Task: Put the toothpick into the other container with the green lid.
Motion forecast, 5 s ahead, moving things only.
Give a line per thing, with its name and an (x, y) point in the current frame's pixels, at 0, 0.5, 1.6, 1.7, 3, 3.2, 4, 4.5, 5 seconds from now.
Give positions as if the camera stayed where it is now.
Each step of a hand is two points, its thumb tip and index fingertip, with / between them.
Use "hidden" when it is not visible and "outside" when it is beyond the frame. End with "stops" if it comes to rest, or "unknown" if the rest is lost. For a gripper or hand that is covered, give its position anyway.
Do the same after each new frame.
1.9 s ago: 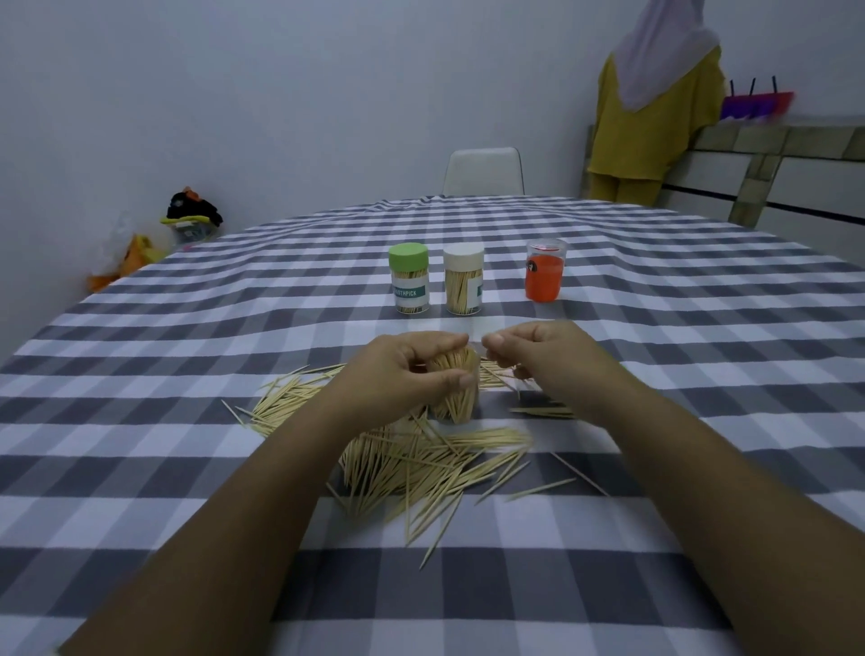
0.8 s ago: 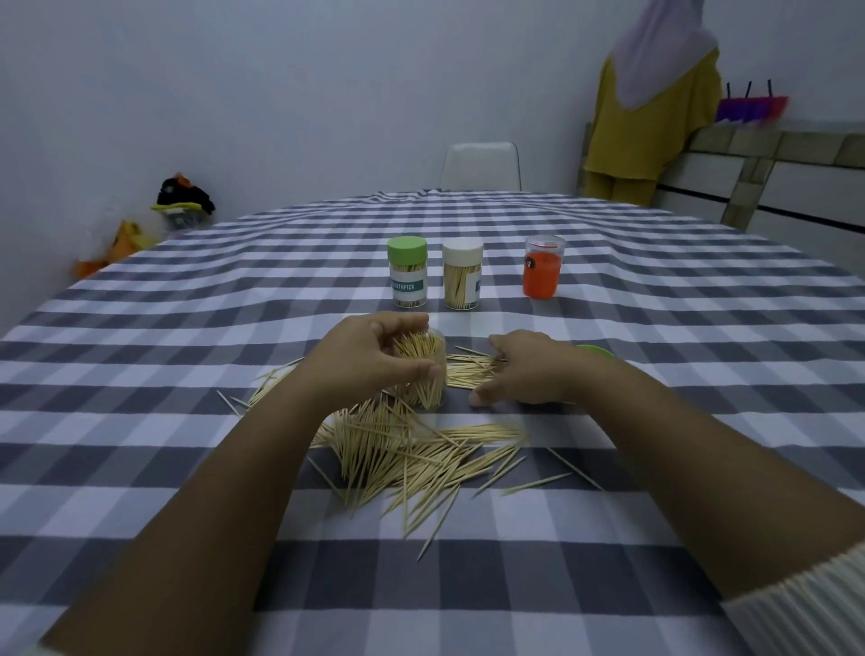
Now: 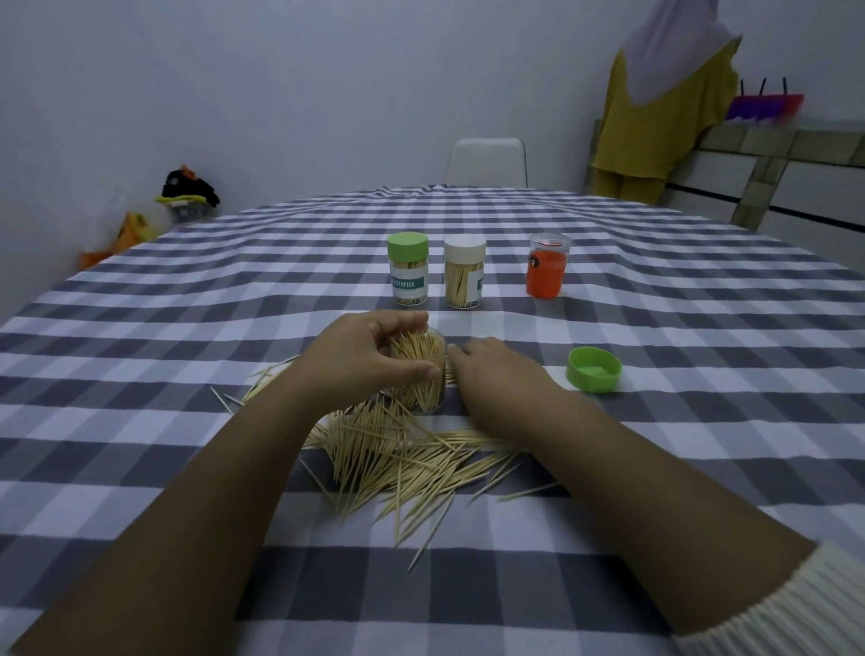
open clear toothpick container: (420, 373) (420, 374) (442, 374) (442, 375) (432, 370) (434, 371) (432, 371) (442, 373) (440, 374)
small bunch of toothpicks: (451, 368) (466, 352) (450, 331) (450, 333) hidden hidden hidden hidden hidden
small bunch of toothpicks: hidden hidden hidden hidden (476, 375) (470, 371) (477, 345) (495, 283) (483, 286)
left hand: (438, 371)/(430, 309) (439, 371)/(428, 306) (468, 380)/(434, 289) (468, 380)/(433, 287) (452, 365)/(449, 285) (448, 364)/(447, 308) (453, 367)/(433, 290) (463, 369)/(435, 288) (464, 368)/(438, 283)
right hand: (458, 388)/(443, 343) (491, 370)/(478, 352) (458, 293)/(441, 298) (458, 295)/(442, 296) (486, 350)/(472, 346) (454, 384)/(467, 358) (494, 358)/(486, 353) (492, 276)/(476, 281) (481, 282)/(457, 287)

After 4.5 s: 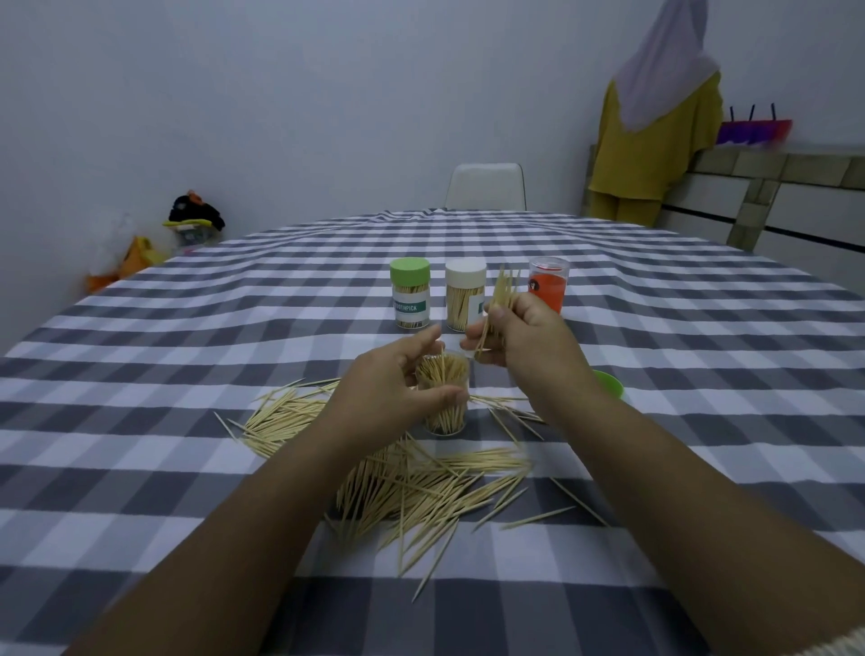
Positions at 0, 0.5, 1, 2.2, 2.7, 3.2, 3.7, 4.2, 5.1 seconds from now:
open clear toothpick container: (445, 398) (443, 398) (444, 398) (435, 394) (421, 392) (421, 394) (418, 395) (422, 393) (449, 398)
small bunch of toothpicks: (496, 308) (485, 311) (456, 360) hidden hidden hidden hidden hidden hidden
small bunch of toothpicks: hidden hidden hidden hidden (423, 500) (417, 485) (429, 452) (490, 363) (475, 331)
left hand: (466, 394)/(437, 312) (467, 392)/(441, 308) (461, 390)/(434, 307) (451, 392)/(408, 301) (432, 396)/(400, 312) (430, 395)/(399, 313) (435, 401)/(399, 313) (443, 395)/(400, 309) (468, 399)/(433, 308)
right hand: (493, 301)/(478, 307) (482, 308)/(459, 312) (467, 312)/(447, 302) (442, 342)/(434, 362) (442, 529)/(378, 463) (422, 478)/(409, 452) (437, 447)/(431, 448) (480, 354)/(467, 367) (463, 325)/(447, 329)

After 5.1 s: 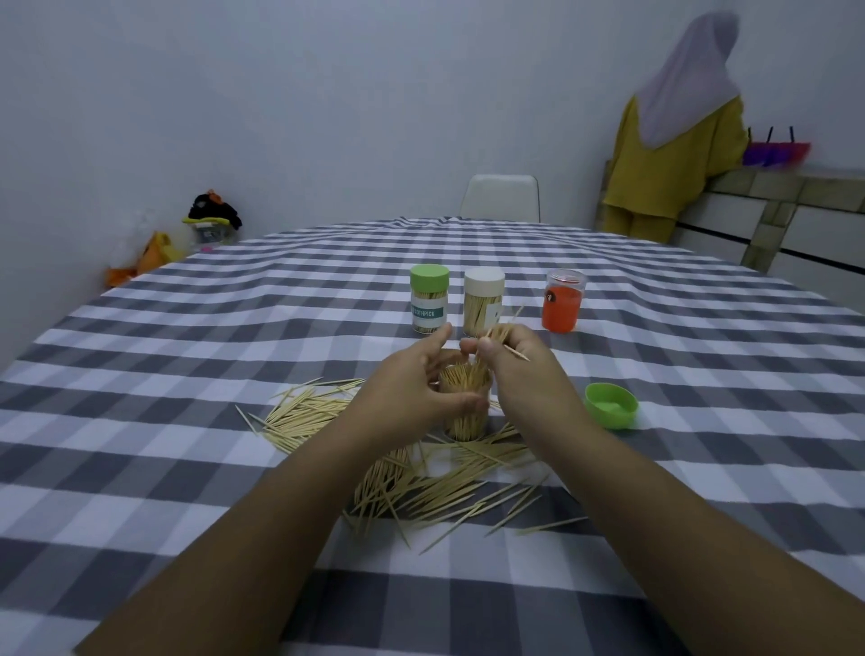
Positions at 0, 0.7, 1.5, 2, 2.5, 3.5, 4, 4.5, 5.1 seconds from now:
open clear toothpick container: (466, 403) (469, 404) (461, 402) (454, 395) (449, 397) (441, 393) (447, 397) (464, 402) (464, 401)
small bunch of toothpicks: (495, 338) (477, 370) hidden hidden hidden hidden hidden hidden hidden
small bunch of toothpicks: hidden hidden hidden hidden (478, 460) (475, 411) (518, 343) (505, 324) (474, 366)
left hand: (485, 404)/(453, 315) (485, 408)/(461, 316) (478, 391)/(451, 327) (474, 387)/(449, 331) (469, 392)/(443, 321) (463, 385)/(445, 332) (470, 391)/(454, 335) (488, 398)/(459, 323) (486, 398)/(452, 316)
right hand: (483, 332)/(467, 336) (482, 310)/(460, 325) (482, 321)/(487, 284) (486, 329)/(462, 330) (504, 389)/(474, 395) (497, 414)/(485, 420) (507, 333)/(497, 337) (498, 320)/(482, 320) (488, 330)/(476, 310)

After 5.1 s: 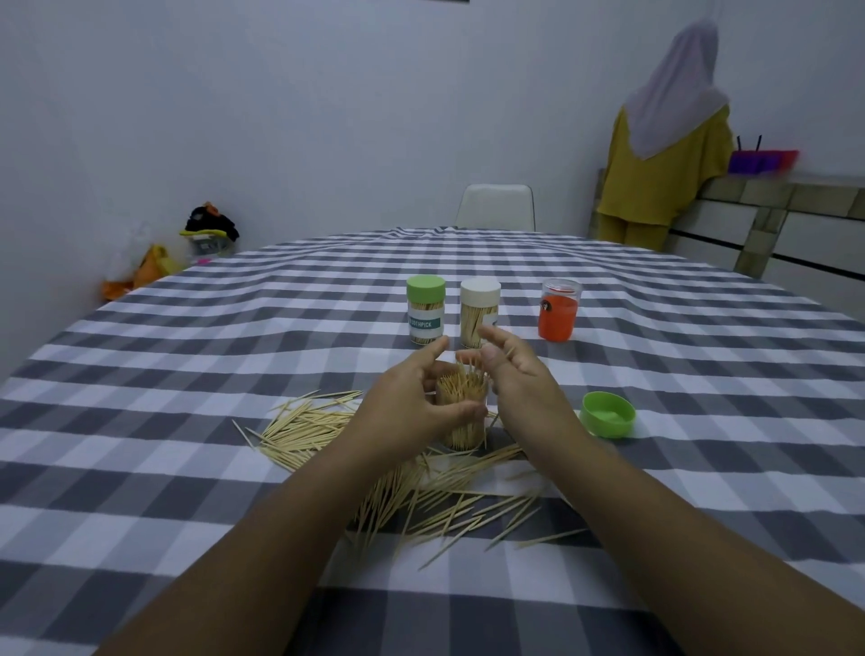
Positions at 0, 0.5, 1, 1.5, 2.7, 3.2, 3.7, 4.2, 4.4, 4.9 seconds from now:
open clear toothpick container: (462, 413) (460, 414) (459, 413) (456, 412) (424, 396) (425, 395) (424, 393) (420, 384) (429, 400) (472, 415)
small bunch of toothpicks: hidden hidden hidden hidden (378, 488) (382, 497) (383, 491) (419, 432) (475, 368) (503, 343)
left hand: (484, 409)/(449, 327) (474, 403)/(438, 322) (482, 407)/(474, 363) (475, 402)/(457, 341) (426, 404)/(421, 344) (428, 402)/(417, 341) (428, 399)/(415, 338) (424, 391)/(408, 334) (440, 397)/(416, 333) (483, 419)/(459, 339)
right hand: (484, 341)/(472, 321) (459, 360)/(448, 331) (473, 352)/(463, 321) (464, 362)/(447, 339) (403, 489)/(345, 424) (385, 478)/(351, 461) (387, 478)/(350, 459) (426, 411)/(404, 424) (471, 358)/(456, 358) (504, 327)/(490, 328)

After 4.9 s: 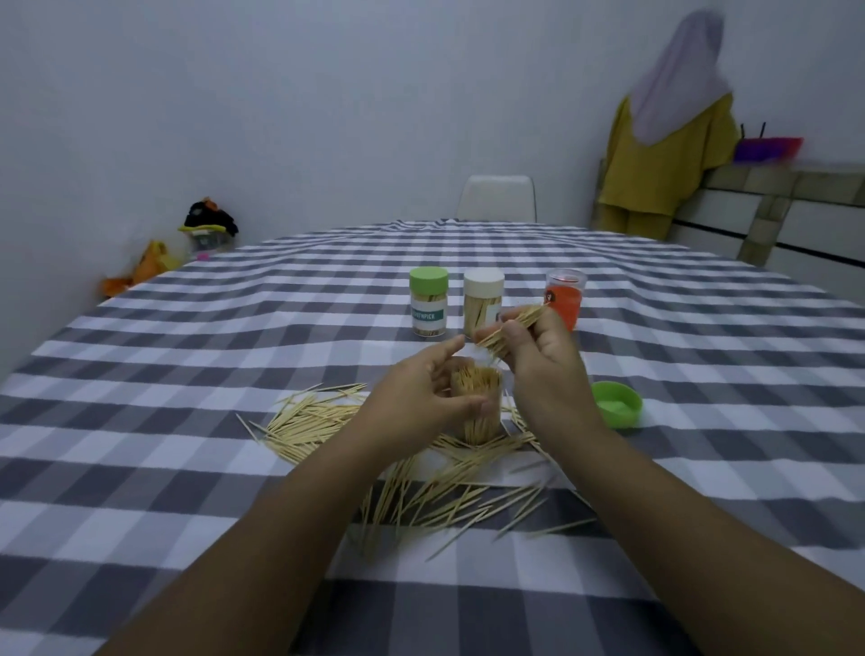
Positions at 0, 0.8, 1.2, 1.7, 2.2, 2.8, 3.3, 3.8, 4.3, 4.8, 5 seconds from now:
open clear toothpick container: (477, 406) (472, 406) (470, 402) (468, 404) (459, 398) (433, 391) stops
small bunch of toothpicks: hidden hidden hidden hidden hidden (447, 482) (411, 488) (395, 494) (394, 490) (409, 472) (424, 459)
left hand: (489, 410)/(464, 330) (486, 398)/(467, 326) (486, 406)/(451, 324) (479, 407)/(446, 327) (467, 401)/(440, 322) (445, 390)/(413, 318) stops
right hand: (509, 317)/(495, 318) (466, 354)/(450, 324) (494, 331)/(463, 334) (484, 349)/(457, 353) (476, 350)/(458, 346) (453, 515)/(439, 413) (421, 488)/(406, 440) (411, 480)/(373, 447) (406, 472)/(366, 449) (425, 462)/(409, 441) (444, 455)/(426, 436)

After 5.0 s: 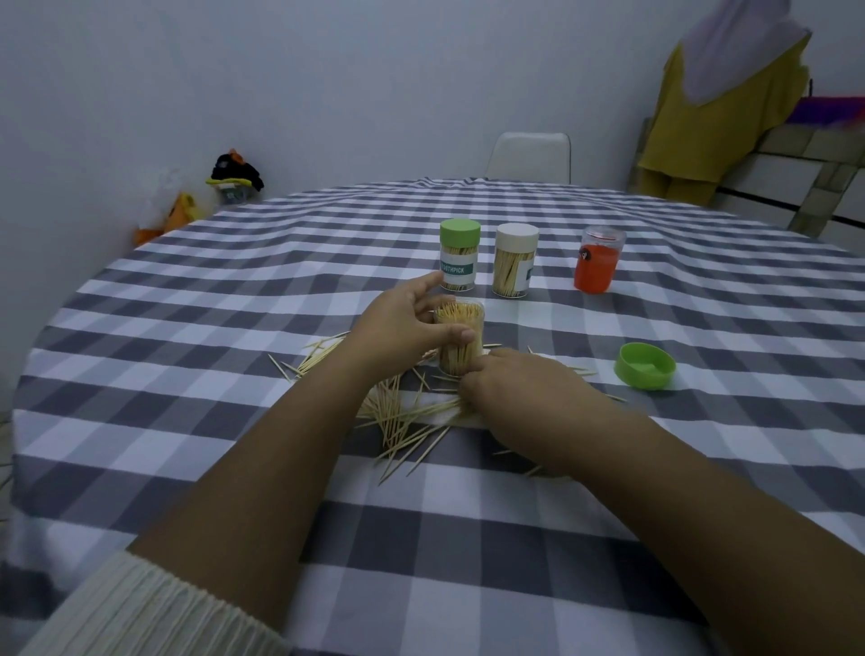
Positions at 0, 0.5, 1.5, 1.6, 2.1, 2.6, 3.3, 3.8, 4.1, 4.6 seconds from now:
open clear toothpick container: (459, 338) (468, 344) (501, 356) (500, 355) (500, 356) (499, 355) (500, 358) (508, 362) (496, 353) (496, 354)
small bunch of toothpicks: (449, 406) (521, 313) (517, 313) (516, 313) (508, 325) hidden hidden hidden hidden hidden
left hand: (471, 338)/(439, 269) (481, 341)/(453, 269) (514, 363)/(484, 286) (513, 362)/(486, 287) (513, 360)/(494, 295) (517, 358)/(501, 298) (500, 353)/(512, 311) (528, 363)/(518, 304) (516, 351)/(494, 296) (512, 350)/(496, 294)
right hand: (469, 403)/(452, 385) (518, 299)/(503, 296) (527, 286)/(525, 250) (529, 283)/(528, 244) (513, 291)/(498, 275) (516, 298)/(509, 265) (479, 317)/(481, 282) (522, 305)/(509, 306) (523, 286)/(493, 296) (525, 296)/(493, 307)

